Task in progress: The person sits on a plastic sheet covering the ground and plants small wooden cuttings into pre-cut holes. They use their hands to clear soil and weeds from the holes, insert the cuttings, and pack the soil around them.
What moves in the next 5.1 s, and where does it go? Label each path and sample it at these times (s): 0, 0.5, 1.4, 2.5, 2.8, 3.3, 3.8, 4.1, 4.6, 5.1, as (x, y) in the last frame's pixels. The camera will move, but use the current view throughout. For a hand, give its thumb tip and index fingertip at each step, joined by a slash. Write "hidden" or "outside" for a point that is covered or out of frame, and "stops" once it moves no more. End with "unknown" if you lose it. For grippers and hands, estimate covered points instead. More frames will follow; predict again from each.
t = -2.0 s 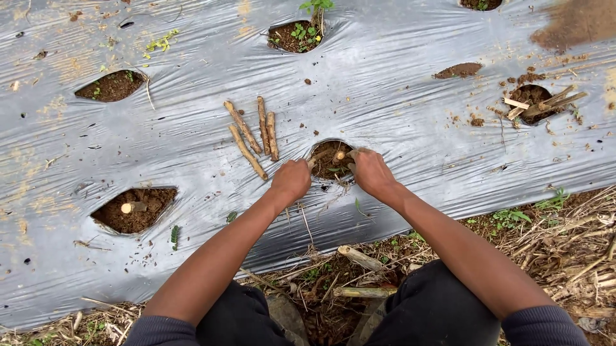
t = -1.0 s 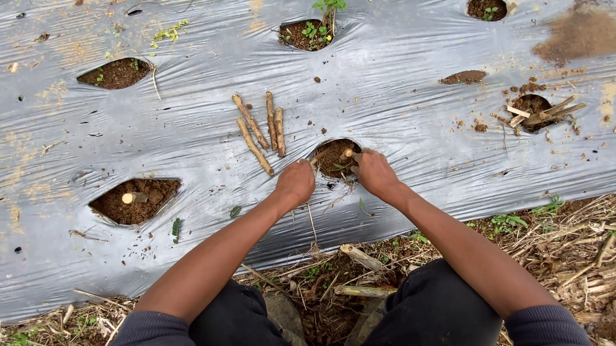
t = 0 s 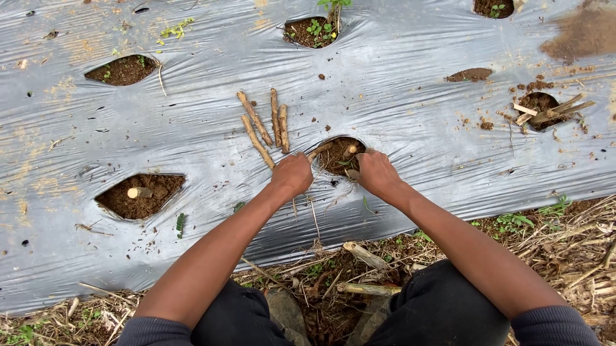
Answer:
muddy digging stick: (316, 153) (320, 164) (315, 152) (316, 149) (325, 158) (319, 158) (318, 151) (319, 163) (293, 99) (193, 76)
left hand: (306, 169)/(302, 170) (312, 186)/(307, 187) (305, 165)/(301, 165) (306, 164)/(303, 165) (315, 174)/(311, 176) (315, 175)/(308, 179) (314, 175)/(311, 182) (317, 183)/(312, 187) (288, 123)/(285, 134) (214, 103)/(216, 104)
right hand: (354, 173)/(360, 166) (358, 158)/(363, 165) (356, 161)/(360, 164) (359, 161)/(358, 152) (356, 168)/(351, 140) (348, 170)/(346, 138) (351, 171)/(358, 156) (356, 167)/(362, 166) (363, 155)/(364, 147) (259, 150)/(263, 121)

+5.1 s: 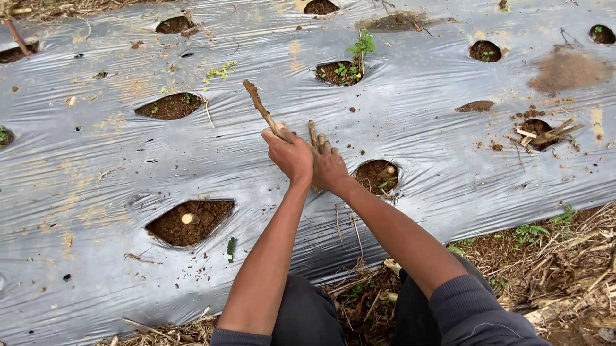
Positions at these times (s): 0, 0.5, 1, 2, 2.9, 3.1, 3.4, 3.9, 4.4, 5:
muddy digging stick: (262, 109) (308, 85) (330, 75) (445, 100) (478, 94) (470, 97) (465, 98) (467, 97) (472, 96) (474, 96)
bunch of wooden cuttings: (315, 146) (336, 129) (357, 112) (497, 113) (493, 127) stops
dry stalk stump with roots: (554, 134) (554, 134) (554, 134) (554, 134) (554, 134) (539, 147) (547, 138) (542, 137) (545, 137) (546, 139)
left hand: (279, 131)/(279, 132) (319, 110)/(319, 113) (344, 101)/(341, 108) (452, 126)/(442, 127) (472, 111)/(465, 116) (466, 113)/(458, 120) (460, 116)/(453, 121) (460, 114)/(455, 122) (467, 114)/(462, 122) (471, 113)/(463, 121)
right hand: (307, 174)/(309, 148) (305, 165)/(316, 143) (353, 130)/(368, 107) (493, 132)/(507, 111) (578, 130)/(581, 121) (532, 160)/(535, 162) (541, 141)/(544, 144) (532, 129)/(534, 151) (537, 132)/(543, 153) (541, 140)/(546, 158)

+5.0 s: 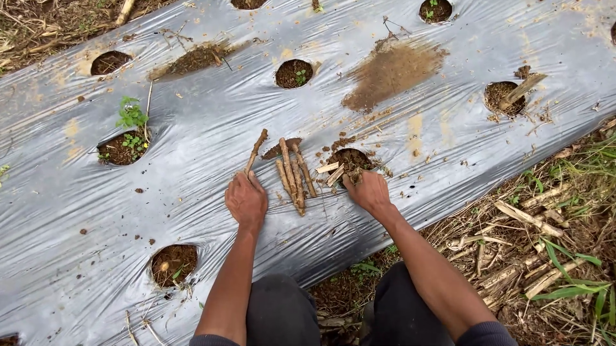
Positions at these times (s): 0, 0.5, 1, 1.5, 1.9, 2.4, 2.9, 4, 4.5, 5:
muddy digging stick: (254, 154) (256, 151) (256, 150) (256, 151) (257, 152) (245, 149) (244, 149) (239, 152) (241, 148) (243, 146)
dry stalk stump with roots: (354, 173) (351, 174) (352, 172) (363, 173) (346, 162) (354, 174) (362, 174) (363, 188) (374, 198) (375, 185)
left hand: (252, 174)/(249, 184) (252, 174)/(249, 183) (252, 174)/(249, 183) (251, 172)/(249, 181) (250, 173)/(250, 183) (240, 170)/(241, 181) (240, 171)/(242, 180) (238, 174)/(239, 185) (240, 170)/(240, 180) (241, 168)/(241, 178)
right hand: (347, 177)/(359, 192) (345, 180)/(353, 186) (346, 177)/(356, 189) (360, 189)/(366, 180) (348, 146)/(352, 138) (343, 170)/(357, 168) (345, 172)/(353, 183) (346, 178)/(350, 181) (356, 185)/(353, 186) (359, 177)/(364, 185)

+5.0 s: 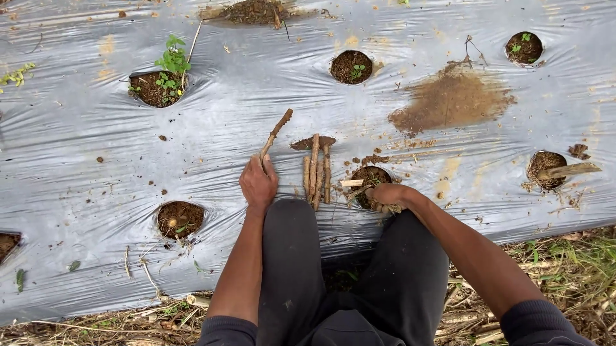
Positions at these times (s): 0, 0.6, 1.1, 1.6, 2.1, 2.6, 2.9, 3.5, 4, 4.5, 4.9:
muddy digging stick: (274, 135) (273, 136) (272, 139) (271, 139) (272, 137) (370, 213) (375, 213) (358, 209) (357, 194) (366, 195) (362, 195)
dry stalk stump with roots: (383, 203) (374, 199) (376, 214) (375, 228) (386, 224) (378, 221) (379, 234) (380, 231) (381, 231) (380, 236) (386, 240)
left hand: (266, 156)/(263, 165) (265, 157)/(262, 164) (265, 160)/(262, 168) (263, 161)/(260, 168) (264, 161)/(260, 168) (357, 232)/(348, 229) (361, 233)/(358, 228) (344, 220)/(339, 223) (343, 208)/(340, 210) (355, 202)/(354, 208) (351, 200)/(349, 207)
right hand: (371, 190)/(372, 197) (363, 189)/(362, 195) (364, 206)/(363, 198) (362, 209)/(364, 203) (371, 200)/(371, 214) (376, 204)/(371, 214) (374, 216)/(372, 218) (377, 208)/(378, 210) (376, 213)/(373, 226) (372, 219)/(374, 231) (374, 219)/(378, 232)

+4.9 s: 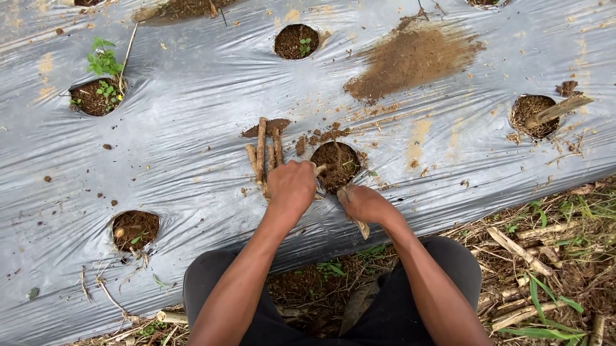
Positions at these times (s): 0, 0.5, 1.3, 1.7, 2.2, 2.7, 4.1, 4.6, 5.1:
muddy digging stick: (319, 170) (310, 157) (307, 173) (319, 175) (310, 167) (310, 161) (292, 155) (294, 161) (322, 175)
dry stalk stump with roots: (357, 217) (351, 191) (362, 162) (355, 174) (368, 165) (356, 176) (357, 170) (370, 158) (368, 162)
left hand: (306, 177)/(307, 185) (299, 167)/(291, 172) (294, 194)/(292, 196) (316, 194)/(315, 191) (294, 193)/(300, 193) (293, 184)/(298, 188) (276, 170)/(271, 177) (278, 182)/(279, 185) (314, 197)/(315, 196)
right hand: (338, 195)/(350, 211) (356, 172)/(353, 178) (355, 171)/(363, 185) (345, 186)/(355, 170) (361, 177)/(371, 194) (344, 184)/(344, 168) (347, 186)/(342, 173) (357, 163)/(362, 168) (352, 166)/(366, 183)

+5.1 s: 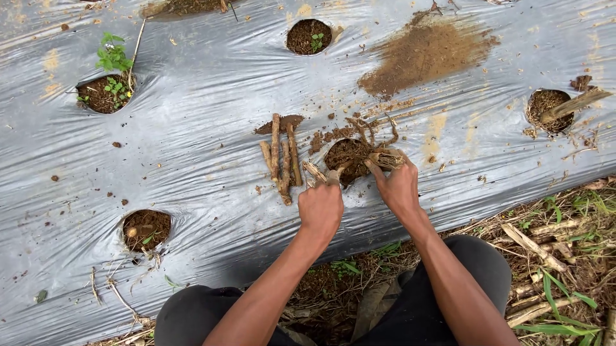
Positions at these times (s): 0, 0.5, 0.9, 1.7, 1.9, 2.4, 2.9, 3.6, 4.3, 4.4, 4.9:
muddy digging stick: (339, 171) (330, 167) (342, 161) (324, 160) (337, 165) (336, 171) (334, 167) (331, 173) (347, 179) (335, 190) (328, 183)
dry stalk stump with roots: (384, 159) (403, 141) (392, 152) (395, 149) (390, 148) (387, 154) (390, 152) (399, 142) (401, 150) (402, 147) (392, 146)
left hand: (331, 194)/(331, 193) (310, 195)/(314, 190) (324, 186)/(328, 180) (312, 181)/(310, 187) (320, 182)/(324, 188) (320, 194)/(313, 196) (316, 187)/(313, 193) (314, 195)/(316, 198) (325, 200)/(328, 197) (318, 211)/(322, 211) (315, 200)/(315, 203)
right hand: (368, 163)/(382, 179) (384, 156)/(404, 158) (384, 159)/(397, 180) (382, 154)/(401, 170) (378, 152)/(401, 165) (378, 158)/(394, 174) (384, 161)/(400, 169) (387, 153)/(403, 155) (384, 158)/(397, 170) (387, 160)/(402, 167) (378, 160)/(386, 167)

